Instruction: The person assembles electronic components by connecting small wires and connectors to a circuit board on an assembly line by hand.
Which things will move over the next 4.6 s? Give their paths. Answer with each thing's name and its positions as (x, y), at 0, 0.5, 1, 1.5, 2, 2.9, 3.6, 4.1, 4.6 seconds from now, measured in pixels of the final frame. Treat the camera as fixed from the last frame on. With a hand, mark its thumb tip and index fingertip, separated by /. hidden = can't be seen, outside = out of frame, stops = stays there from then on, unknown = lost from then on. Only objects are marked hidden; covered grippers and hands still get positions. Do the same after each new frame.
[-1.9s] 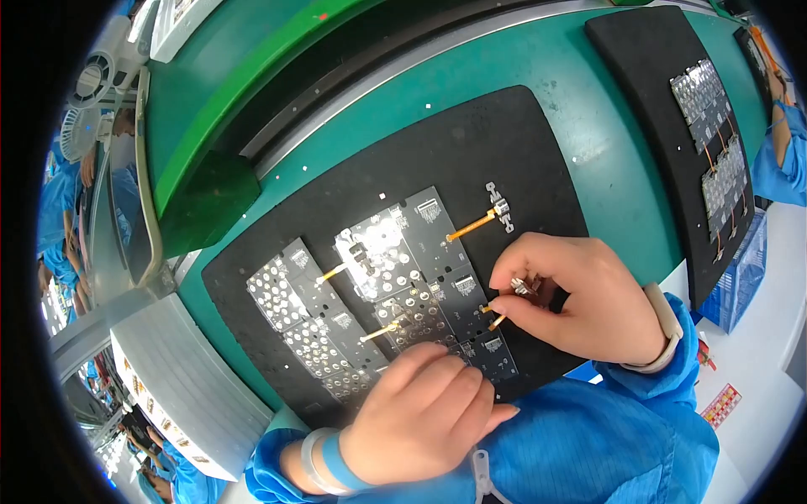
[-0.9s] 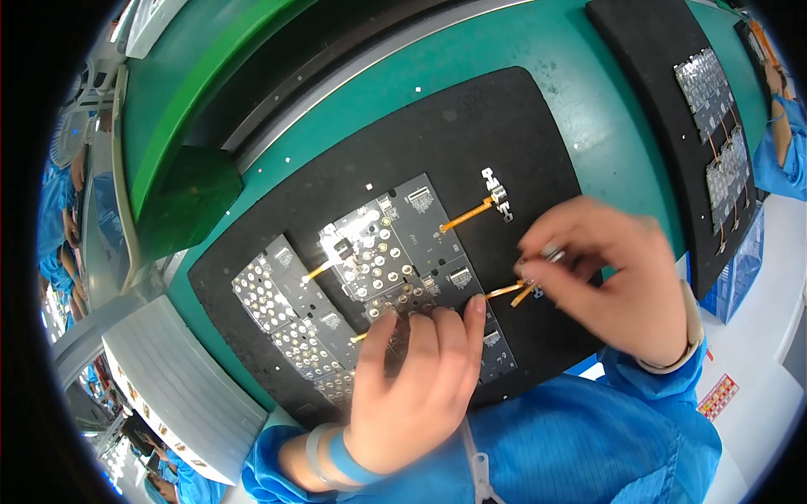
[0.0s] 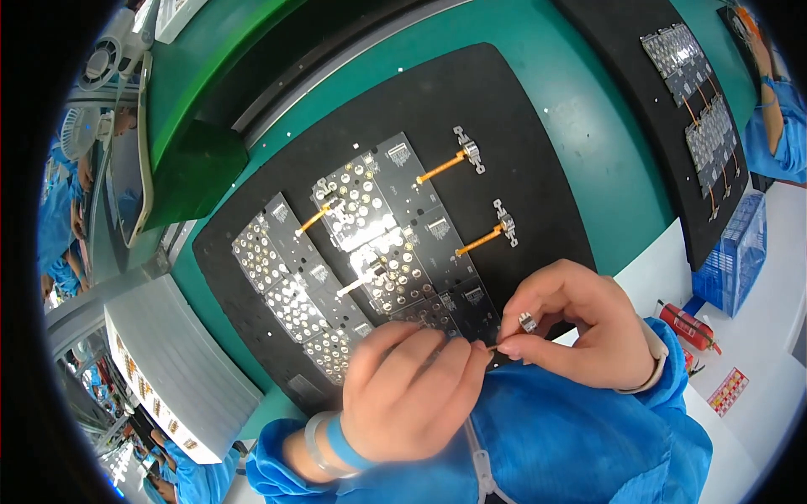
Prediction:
black foam tray with circuit boards: (385, 220) (385, 220) (385, 220) (385, 220) (385, 220) (673, 130) (676, 91) stops
orange flex cable with connector: (517, 330) (520, 302) (519, 304) (517, 306) (509, 298) hidden hidden hidden hidden
orange flex cable with connector: hidden hidden hidden hidden hidden hidden (183, 388) (185, 379) (179, 417)
left hand: (460, 370)/(475, 348) (447, 366)/(460, 334) (444, 362)/(461, 325) (443, 365)/(463, 327) (398, 354)/(417, 310) (375, 372)/(373, 325) (177, 416)/(168, 415) (189, 390)/(180, 389) (191, 404)/(179, 399)
right hand: (512, 349)/(511, 310) (512, 314)/(519, 282) (508, 316)/(515, 281) (507, 317)/(514, 283) (577, 268)/(584, 220) (746, 243)/(732, 218) (736, 182)/(728, 175) unknown

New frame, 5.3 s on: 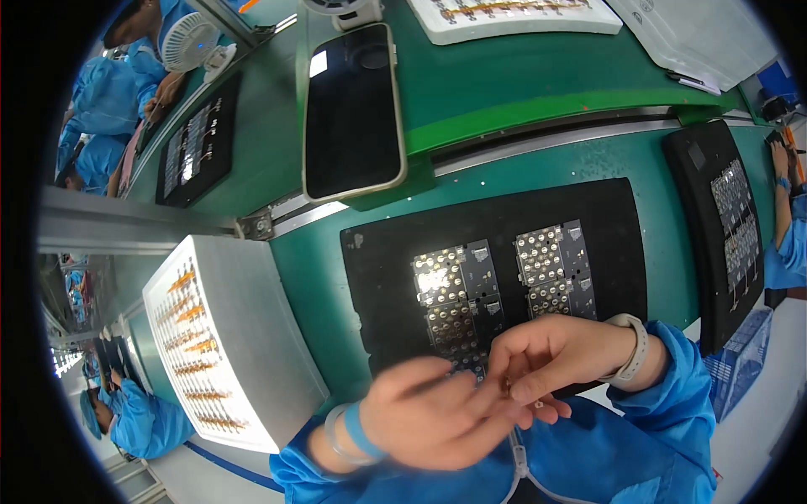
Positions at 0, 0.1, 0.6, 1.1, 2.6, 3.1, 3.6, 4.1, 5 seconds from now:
orange flex cable with connector: (514, 393) (501, 372) (498, 329) (513, 278) (510, 270) stops
orange flex cable with connector: hidden hidden hidden hidden (520, 355) (518, 327) (525, 323) stops
orange flex cable with connector: hidden hidden hidden hidden hidden hidden hidden (543, 377) (519, 371)
left hand: (497, 407)/(503, 397) (494, 385)/(467, 345) (463, 353)/(469, 328) (468, 329)/(470, 292) (482, 377)/(492, 360) (404, 342)/(403, 331) (469, 367)/(499, 330) (511, 404)/(522, 386) (469, 405)/(487, 380)
right hand: (507, 385)/(494, 398) (511, 386)/(500, 379) (504, 343)/(507, 332) (516, 281)/(535, 284) (525, 364)/(531, 357) (520, 331)/(532, 327) (521, 328)/(535, 326) (543, 390)/(522, 348) (534, 383)/(529, 371)

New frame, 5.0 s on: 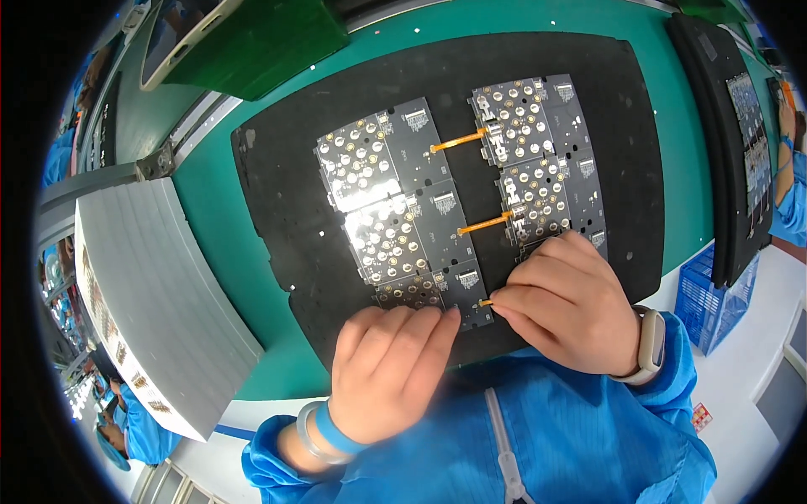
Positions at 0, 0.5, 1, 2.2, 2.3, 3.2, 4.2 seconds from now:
orange flex cable with connector: (494, 301) (494, 302) hidden (508, 292) (508, 292) (508, 292) hidden
orange flex cable with connector: hidden hidden hidden (370, 430) (423, 452) (583, 133) (594, 136)
left hand: (432, 349)/(450, 314) (432, 347)/(460, 308) (437, 350)/(469, 304) (311, 457)/(287, 451) (379, 456)/(352, 453) (502, 147)/(513, 107) (523, 195)/(551, 142)
right hand: (518, 315)/(509, 299) (515, 315)/(508, 298) (517, 300)/(508, 282) (503, 459)/(433, 367) (492, 472)/(394, 349) (592, 136)/(591, 146) (592, 140)/(603, 146)

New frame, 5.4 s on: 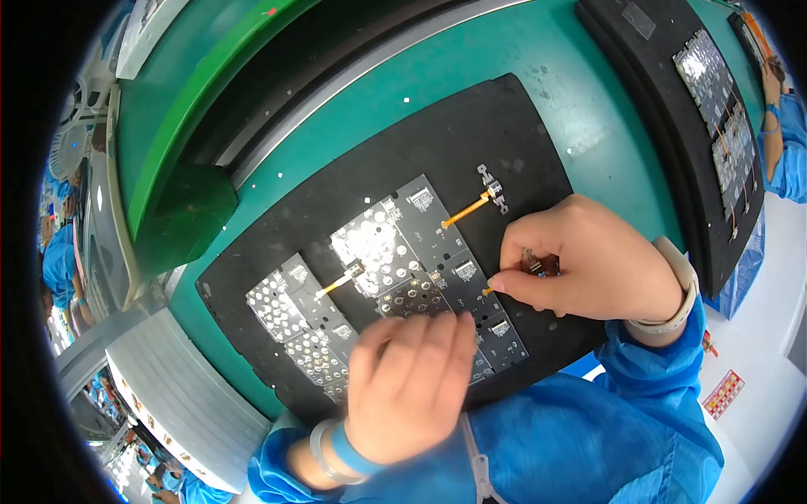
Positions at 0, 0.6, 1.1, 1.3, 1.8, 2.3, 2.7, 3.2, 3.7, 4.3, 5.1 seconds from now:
black foam tray with circuit boards: (397, 258) (397, 258) (397, 258) (397, 258) (397, 258) (397, 258) (397, 258) (397, 258) (470, 300) (707, 111) (743, 152)
orange flex cable with connector: hidden hidden (565, 328) (531, 369) (528, 355) (534, 326) (533, 327) (532, 319) (532, 319) hidden hidden
left hand: (467, 363)/(467, 333) (450, 349)/(469, 298) (472, 370)/(481, 342) (501, 400)/(500, 380) (489, 391)/(492, 376) (465, 385)/(486, 344) (463, 383)/(490, 344) (315, 370)/(307, 351) (284, 368)/(287, 359) (342, 482)/(347, 450) (228, 458)/(229, 450)
right hand: (508, 289)/(523, 282) (507, 285)/(524, 280) (548, 350)/(514, 308) (521, 394)/(492, 354) (534, 369)/(546, 359) (530, 338)/(546, 330) (530, 338)/(547, 330) (595, 258)/(604, 236) (671, 274)/(654, 241) (759, 237)/(749, 213) (695, 161)/(694, 125)

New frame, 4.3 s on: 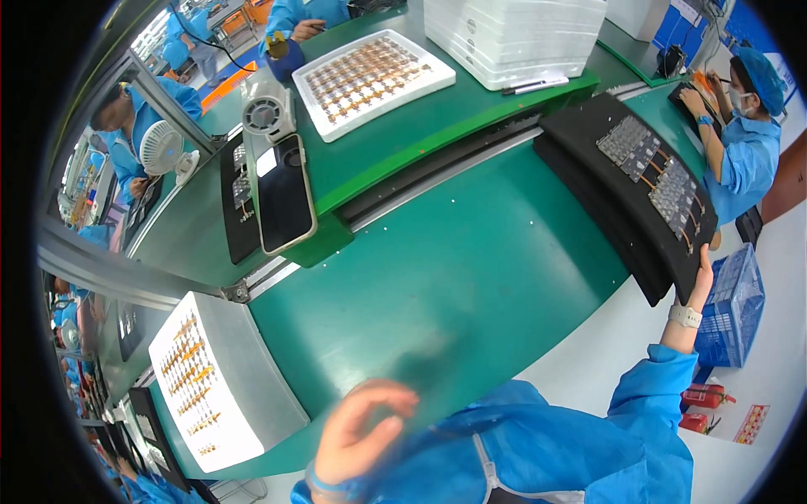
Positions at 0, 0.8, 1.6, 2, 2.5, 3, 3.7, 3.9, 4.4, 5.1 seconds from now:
stack of black foam trays with circuit boards: hidden (162, 455) (158, 443) (156, 444) (164, 452) (172, 465) (233, 494) (271, 496) (434, 359) (404, 333)
left hand: (392, 421)/(400, 395) outside/(216, 500) (166, 473)/(179, 464) (165, 468)/(179, 467) (171, 475)/(174, 470) outside outside outside/(209, 499) (239, 421)/(297, 395) (318, 391)/(292, 368)
right hand: (704, 248)/(690, 237) (606, 213)/(602, 193) (404, 427)/(387, 408) (416, 403)/(402, 387) (400, 403)/(384, 387) (377, 425)/(359, 396) (323, 444)/(307, 423) (280, 346)/(254, 398) (596, 271)/(535, 272) (470, 413)/(459, 426)

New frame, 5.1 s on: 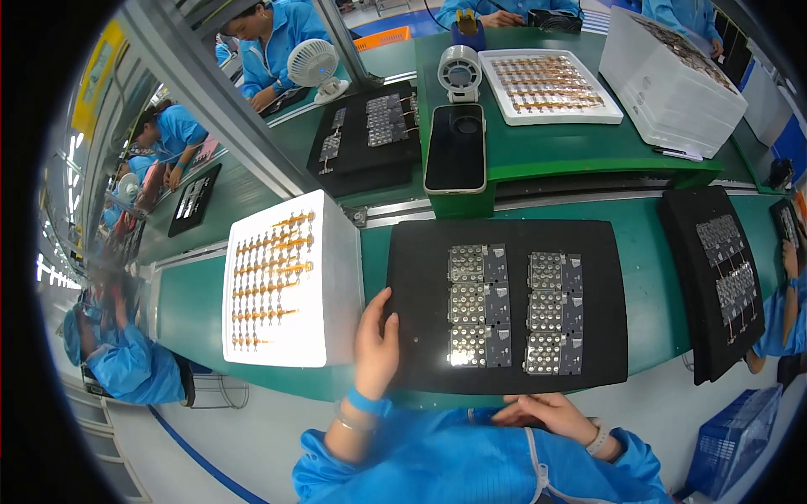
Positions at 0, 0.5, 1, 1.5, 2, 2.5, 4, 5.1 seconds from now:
bunch of orange flex cables: (269, 314) (269, 314) (269, 314) (285, 316) (264, 312) (292, 319) (523, 267) (525, 265)
left hand: (402, 323)/(389, 292) (480, 380)/(487, 331) (444, 369)/(425, 324) (299, 332)/(292, 318) (275, 322)/(270, 316) (321, 341)/(317, 329) (396, 280)/(395, 259) (471, 316)/(498, 286)
right hand: (524, 399)/(505, 410) (546, 352)/(547, 303) (552, 334)/(562, 292) unknown

